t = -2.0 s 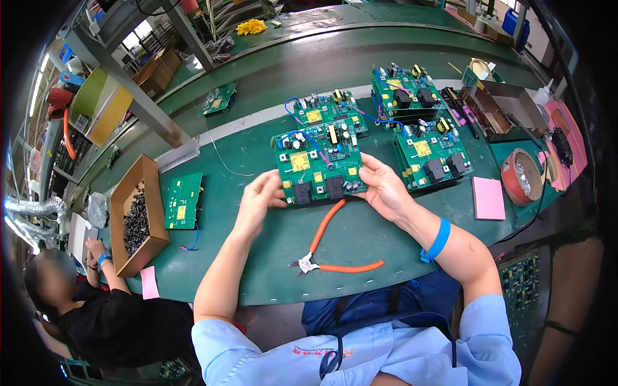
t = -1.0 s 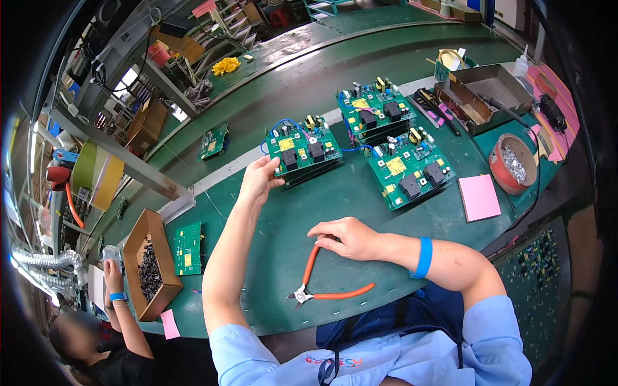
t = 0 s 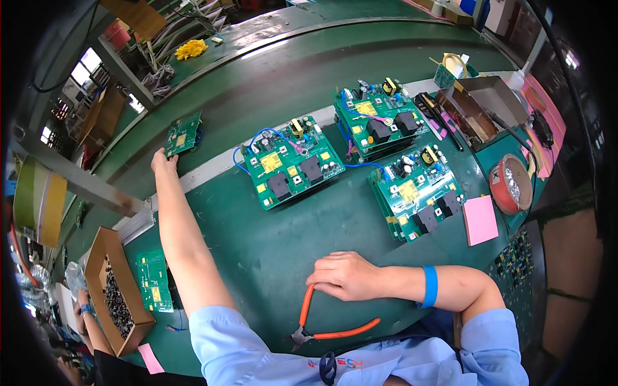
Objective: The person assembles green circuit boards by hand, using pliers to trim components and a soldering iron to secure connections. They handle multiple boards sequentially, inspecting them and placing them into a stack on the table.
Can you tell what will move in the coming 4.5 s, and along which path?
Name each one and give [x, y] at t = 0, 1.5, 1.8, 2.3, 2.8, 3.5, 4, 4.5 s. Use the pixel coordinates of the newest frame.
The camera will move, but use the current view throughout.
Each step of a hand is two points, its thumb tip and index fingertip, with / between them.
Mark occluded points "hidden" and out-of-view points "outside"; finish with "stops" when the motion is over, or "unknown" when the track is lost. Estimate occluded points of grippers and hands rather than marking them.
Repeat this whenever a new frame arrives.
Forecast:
green circuit board with blue wire: [183, 134] [296, 269] [296, 261] [291, 285] [294, 291] [226, 270] [215, 268] [224, 270]
orange-handled cutting pliers: [320, 325] [320, 325] [320, 325] [320, 325] [320, 325] [320, 325] [315, 322] [312, 248]
left hand: [162, 147]/[162, 148] [262, 287]/[250, 250] [225, 267]/[246, 253] [253, 274]/[275, 263] [259, 275]/[281, 267] [199, 266]/[212, 245] [193, 267]/[201, 244] [194, 271]/[203, 247]
right hand: [317, 288]/[313, 283] [339, 227]/[321, 214] [342, 221]/[322, 216] [331, 237]/[311, 231] [328, 240]/[306, 236] [334, 325]/[303, 290] [334, 320]/[313, 307] [346, 244]/[331, 224]

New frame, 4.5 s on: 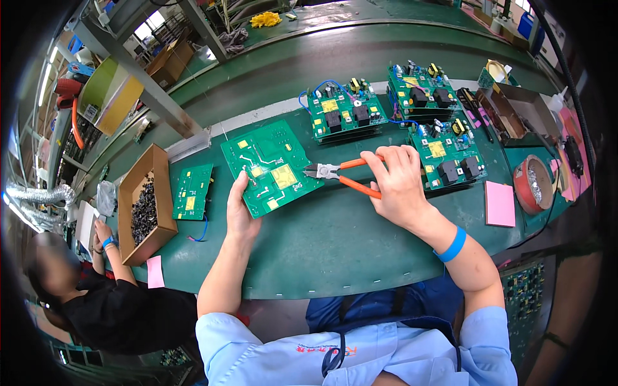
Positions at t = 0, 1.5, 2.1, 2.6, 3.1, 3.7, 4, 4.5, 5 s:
green circuit board with blue wire: [272, 168] [281, 177] [296, 187] [298, 188] [294, 184] [289, 177] [288, 178] [282, 171] [268, 170]
orange-handled cutting pliers: [350, 174] [350, 179] [356, 165] [357, 170] [334, 245] [331, 288] [334, 287] [322, 256] [322, 254]
left hand: [242, 173]/[255, 160] [249, 180]/[268, 170] [264, 187]/[282, 181] [269, 185]/[287, 181] [266, 183]/[284, 176] [246, 171]/[273, 163] [246, 169]/[274, 162] [240, 166]/[266, 157] [261, 189]/[258, 164]
right hand: [378, 184]/[369, 155] [367, 209]/[363, 172] [378, 179]/[378, 149] [379, 185]/[376, 157] [358, 246]/[344, 222] [346, 297]/[324, 269] [345, 265]/[336, 258] [346, 235]/[343, 226] [347, 218]/[344, 207]

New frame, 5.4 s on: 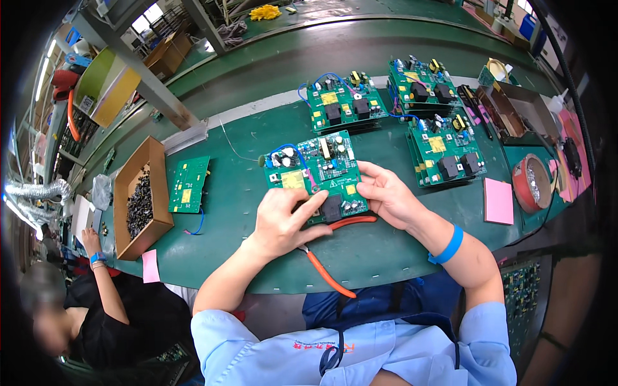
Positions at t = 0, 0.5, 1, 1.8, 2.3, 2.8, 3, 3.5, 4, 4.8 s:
green circuit board with blue wire: [315, 179] [321, 175] [322, 175] [322, 179] [320, 198] [318, 195] [319, 191] [322, 176] stops
left hand: [321, 230]/[321, 195] [271, 172]/[290, 166] [277, 177]/[293, 170] [271, 172]/[264, 155] [288, 187]/[282, 166] [259, 175]/[257, 176] [252, 170]/[253, 173] [290, 188]/[287, 185] [289, 187]/[287, 184] [278, 176]/[277, 168]

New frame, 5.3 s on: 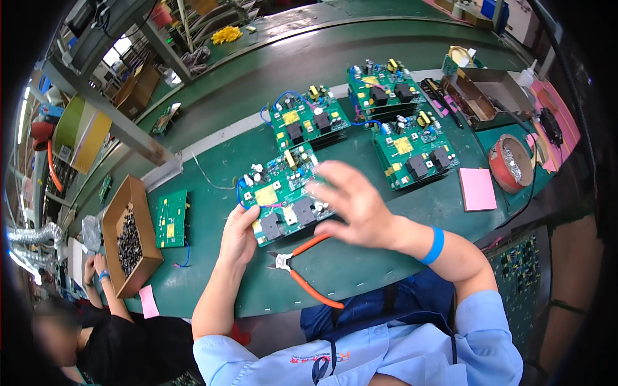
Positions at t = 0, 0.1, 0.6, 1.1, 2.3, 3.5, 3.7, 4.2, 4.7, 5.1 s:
green circuit board with blue wire: [285, 196] [288, 193] [390, 153] [418, 145] [420, 141] stops
green circuit board with blue wire: [166, 118] [166, 118] [166, 118] [166, 118] [166, 118] hidden hidden [206, 103] [244, 196] [247, 188]
orange-handled cutting pliers: [301, 264] [301, 264] [301, 264] [305, 252] [292, 244] hidden hidden [290, 245] stops
left hand: [258, 206]/[263, 194] [260, 208]/[265, 194] [296, 248]/[297, 230] [295, 241]/[292, 231] [200, 122]/[194, 120] [323, 202]/[327, 191] [270, 153]/[273, 144] [181, 130]/[185, 127] [226, 216]/[224, 192] [232, 185]/[249, 171]
right hand: [323, 220]/[313, 184] [321, 229]/[303, 211] [432, 180]/[419, 164] [449, 172]/[441, 147] [323, 275]/[311, 272] [294, 273]/[282, 261] [294, 271]/[282, 260] [307, 275]/[290, 259] [307, 175]/[294, 162] [322, 172]/[309, 157]

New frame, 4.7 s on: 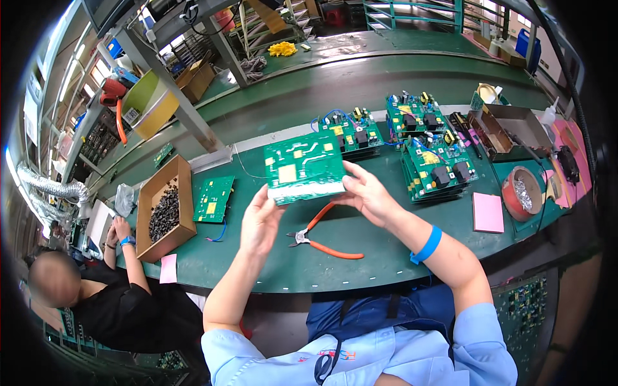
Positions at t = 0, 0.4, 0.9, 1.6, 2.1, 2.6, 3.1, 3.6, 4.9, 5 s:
green circuit board with blue wire: [305, 167] [319, 164] [315, 181] [318, 184] stops
left hand: [273, 197]/[273, 180] [282, 174]/[297, 166] [278, 181]/[308, 176] [281, 181]/[310, 178] [306, 198]/[313, 185] [309, 202]/[314, 187] [308, 203]/[314, 192] [310, 202]/[316, 196] [284, 183]/[313, 187] [284, 183]/[313, 187]
right hand: [346, 175]/[336, 165] [358, 175]/[349, 163] [353, 190]/[344, 177] stops

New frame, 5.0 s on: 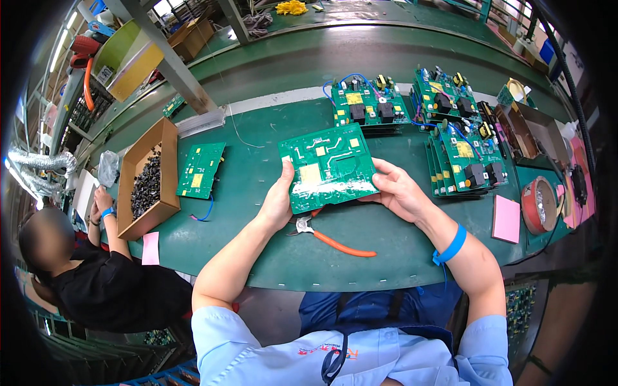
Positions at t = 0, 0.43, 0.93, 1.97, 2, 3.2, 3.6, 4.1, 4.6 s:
green circuit board with blue wire: [328, 168] [326, 167] [326, 166] [324, 175] [325, 175] [341, 173] stops
left hand: [284, 158]/[318, 163] [283, 159]/[316, 159] [284, 160]/[309, 157] [313, 187]/[320, 167] [313, 187]/[320, 166] [288, 177]/[298, 149] [288, 163]/[311, 166] [300, 172]/[313, 168] [308, 175]/[316, 165]
right hand: [373, 174]/[359, 160] [373, 176]/[355, 162] [375, 178]/[356, 160] [378, 182]/[359, 162] [378, 181]/[359, 162] [382, 170]/[366, 153] stops

